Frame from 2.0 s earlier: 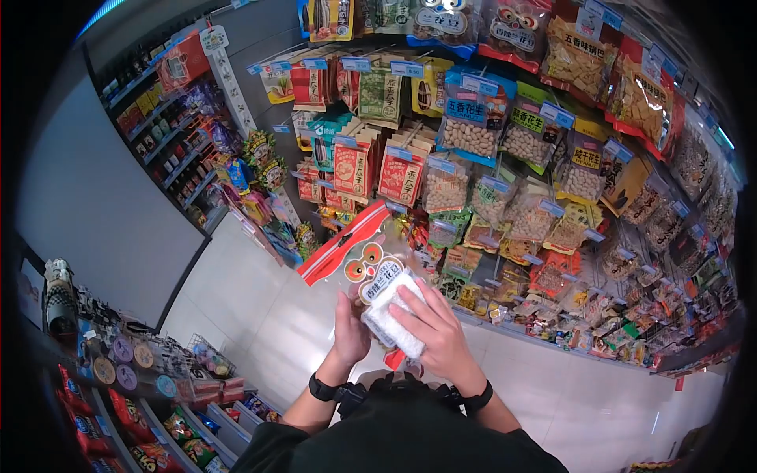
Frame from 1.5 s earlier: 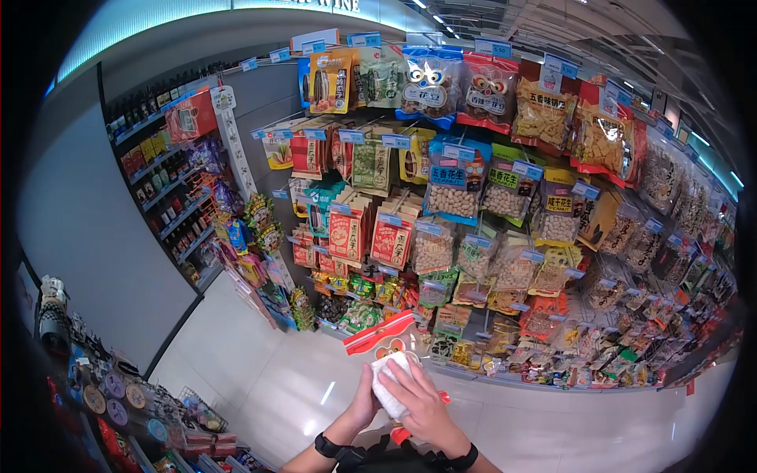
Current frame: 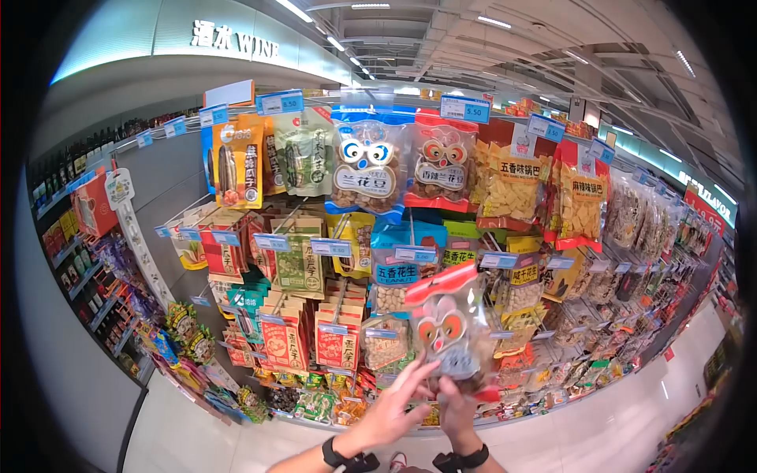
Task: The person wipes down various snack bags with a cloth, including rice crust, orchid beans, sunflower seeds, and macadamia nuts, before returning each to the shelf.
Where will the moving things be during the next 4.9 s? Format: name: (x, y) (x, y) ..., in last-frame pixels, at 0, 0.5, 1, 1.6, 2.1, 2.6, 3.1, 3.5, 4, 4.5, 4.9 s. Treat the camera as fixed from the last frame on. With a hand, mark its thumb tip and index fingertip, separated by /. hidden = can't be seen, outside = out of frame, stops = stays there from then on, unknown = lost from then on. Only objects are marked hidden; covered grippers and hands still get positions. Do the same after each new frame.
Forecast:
red-trimmed bag of spicy orchid beans: (452, 333) (492, 205) (479, 174) (459, 164) (448, 169) stops
white cloth: hidden (495, 269) (480, 236) (452, 212) (508, 252) (410, 223) (428, 226) (449, 283) (346, 335) (339, 377) (397, 455)
blue-trimmed bag of orchid beans: (368, 162) (368, 162) (368, 162) (368, 162) (368, 162) (369, 163) (370, 184) (412, 217) (345, 312) (335, 363) (364, 460)
left hand: (434, 406)/(433, 362) (452, 139)/(449, 129) (435, 95)/(439, 85) (415, 145)/(418, 123) (355, 181)/(326, 159) (346, 180)/(335, 171) (350, 166)/(360, 164) (356, 258)/(362, 219) (331, 344)/(353, 336) (318, 395)/(339, 376) outside/(365, 456)
right hand: (444, 380)/(449, 361) (503, 242)/(490, 223) (488, 210)/(472, 191) (469, 182)/(460, 174) (513, 254)/(523, 241) (410, 221)/(406, 206) (440, 209)/(425, 194) (452, 267)/(454, 240) (345, 353)/(336, 321) (341, 395)/(329, 362) (394, 464)/(398, 439)

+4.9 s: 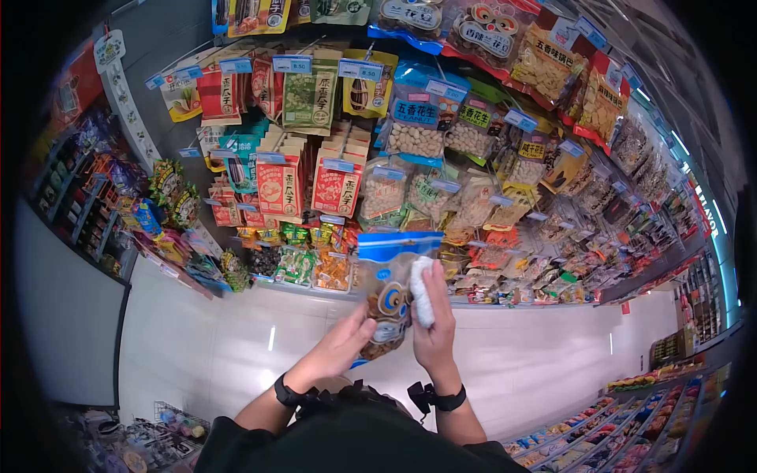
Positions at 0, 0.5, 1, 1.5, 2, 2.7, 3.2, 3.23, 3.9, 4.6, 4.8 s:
white cloth: (421, 291) (334, 399) (338, 432) (426, 396) (370, 442) (367, 425) (397, 340) (397, 335) (318, 275) (272, 233) (292, 219)
blue-trimmed bag of orchid beans: (388, 296) (310, 368) (323, 380) (379, 400) (320, 386) (359, 382) (368, 359) (367, 354) (295, 245) (252, 208) (247, 185)
left hand: (375, 320)/(383, 295) (300, 388)/(303, 359) (287, 392)/(307, 372) (327, 395)/(337, 371) (325, 422)/(339, 372) (306, 391)/(352, 363) (334, 379)/(362, 349) (333, 373)/(360, 344) (259, 275)/(301, 257) (228, 234)/(270, 221) (221, 215)/(266, 199)
right hand: (415, 304)/(424, 271) (351, 409)/(323, 397) (364, 436)/(328, 440) (407, 410)/(399, 383) (362, 456)/(355, 443) (374, 437)/(352, 426) (406, 357)/(401, 325) (403, 349)/(398, 318) (325, 292)/(303, 271) (283, 254)/(254, 233) (300, 243)/(270, 219)

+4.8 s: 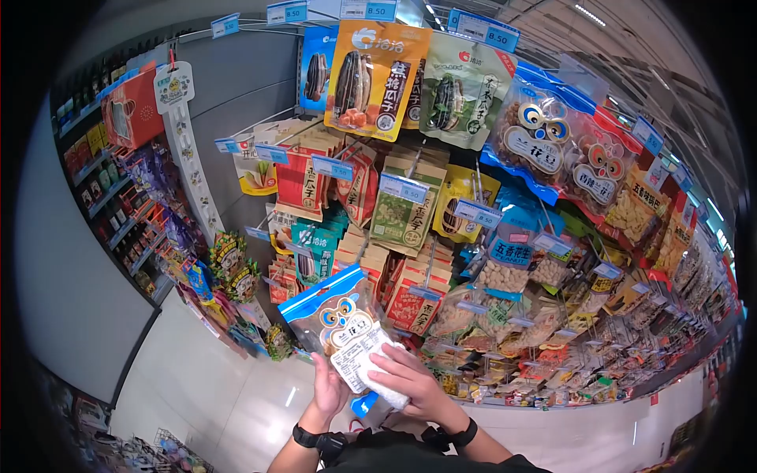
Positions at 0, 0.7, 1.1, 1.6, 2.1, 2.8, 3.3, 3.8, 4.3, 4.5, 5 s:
white cloth: (390, 375) hidden hidden (558, 237) (553, 217) (565, 226) (572, 246) (571, 259) (563, 265) (560, 268) (544, 276)
blue-trimmed bag of orchid beans: (344, 331) (515, 281) (572, 244) (560, 164) (552, 147) (547, 145) (545, 134) (542, 142) stops
green bag of sunflower seeds: (464, 92) (464, 92) (464, 92) (464, 92) (464, 92) (464, 92) (464, 92) (464, 92) (464, 92) (466, 96) (481, 100)
left hand: (308, 352)/(355, 335) (514, 350)/(521, 267) (572, 262)/(579, 226) (607, 88)/(599, 78) (612, 95)/(607, 79) (578, 113)/(573, 95) (552, 196)/(568, 151) (462, 114)/(433, 110) (448, 131)/(457, 143) (451, 129)/(453, 142) (458, 122)/(474, 125)
right hand: (393, 396)/(368, 374) (484, 313)/(518, 294) (552, 287)/(568, 259) (579, 210)/(566, 186) (575, 188)/(560, 171) (568, 210)/(576, 198) (576, 242)/(587, 232) (572, 260)/(590, 246) (565, 264)/(580, 248) (561, 268)/(575, 251) (555, 275)/(563, 254)

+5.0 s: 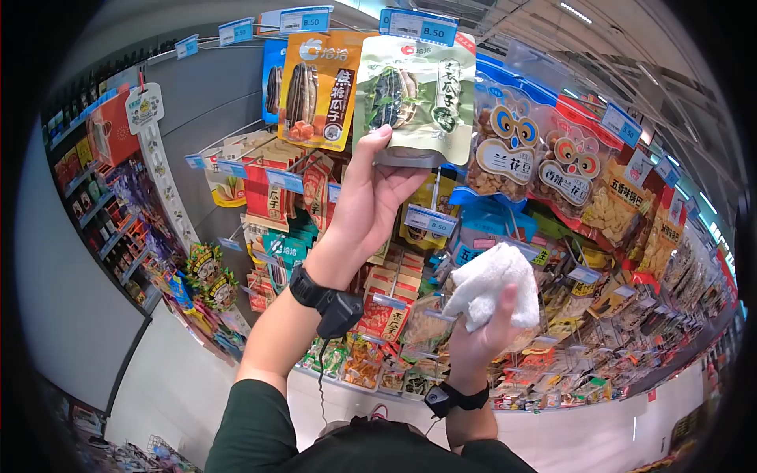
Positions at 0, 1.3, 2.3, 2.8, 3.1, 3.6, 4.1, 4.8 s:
white cloth: (494, 287) (306, 358) (250, 305) (300, 266) (310, 253) (290, 274) (265, 292) (316, 277)
green bag of sunflower seeds: (415, 101) (256, 344) (231, 282) (284, 247) (309, 244) (282, 249) (261, 263) (264, 285)
left hand: (379, 128)/(406, 128) (282, 394)/(270, 368) (252, 335)/(240, 317) (290, 300)/(284, 280) (305, 298)/(300, 277) (290, 306)/(282, 286) (277, 320)/(266, 301) (271, 333)/(267, 309)
right hand: (505, 286)/(519, 262) (307, 364)/(299, 340) (255, 323)/(240, 301) (296, 279)/(297, 255) (305, 272)/(306, 243) (296, 291)/(284, 268) (276, 311)/(258, 290) (301, 273)/(296, 264)

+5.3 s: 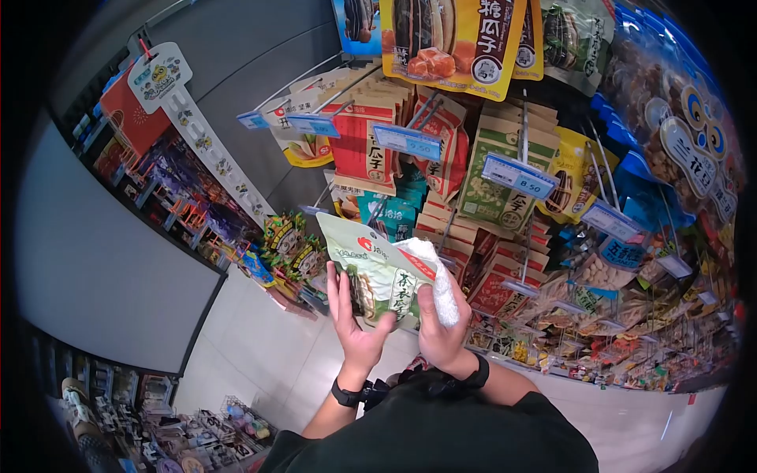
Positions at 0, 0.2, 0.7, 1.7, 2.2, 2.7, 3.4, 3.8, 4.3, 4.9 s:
white cloth: (435, 279) (376, 324) (378, 324) (445, 316) (544, 303) (653, 275) (670, 201) (662, 204) (666, 195) (639, 266)
green bag of sunflower seeds: (376, 274) (331, 287) (322, 296) (392, 277) (527, 221) (612, 122) (601, 52) (605, 57) (596, 46) (580, 36)
left hand: (390, 306)/(332, 268) (416, 350)/(377, 286) (349, 366)/(353, 306) (449, 343)/(369, 261) (513, 357)/(478, 256) (642, 93)/outside unknown
right hand: (418, 288)/(427, 259) (371, 341)/(357, 304) (383, 334)/(367, 309) (406, 339)/(446, 298) (490, 309)/(525, 269) (630, 245)/(656, 214) (670, 170)/(671, 134) (669, 176)/(676, 142) (667, 184)/(665, 148) (648, 284)/(647, 220)

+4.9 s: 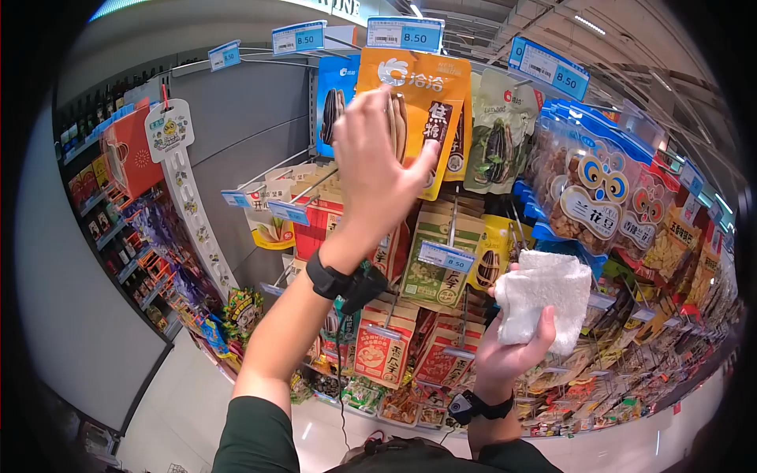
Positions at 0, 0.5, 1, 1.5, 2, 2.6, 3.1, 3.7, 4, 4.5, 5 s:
white cloth: (544, 299) (496, 314) (524, 310) (336, 391) (335, 406) (331, 415) (389, 379) (324, 438) (337, 412) (327, 424) outside
orange bag of caramel sunflower seeds: (414, 118) (415, 128) (373, 261) (297, 331) (331, 362) (339, 402) (326, 385) (303, 378) (302, 399) (304, 428) (277, 453)
left hand: (432, 145)/(393, 95) (420, 169)/(412, 157) (372, 335)/(365, 268) (283, 366)/(298, 344) (310, 398)/(323, 380) (327, 437)/(325, 422) (313, 408)/(303, 388) (305, 396)/(317, 369) (287, 420)/(304, 394) (299, 442)/(315, 416) (284, 468)/(287, 440)
right hand: (552, 308)/(547, 267) (502, 323)/(503, 286) (522, 321)/(513, 293) (347, 408)/(328, 385) (352, 422)/(322, 399) (344, 432)/(319, 412) (373, 388)/(361, 371) (336, 454)/(308, 436) (343, 428)/(328, 396) (335, 440)/(317, 415) outside

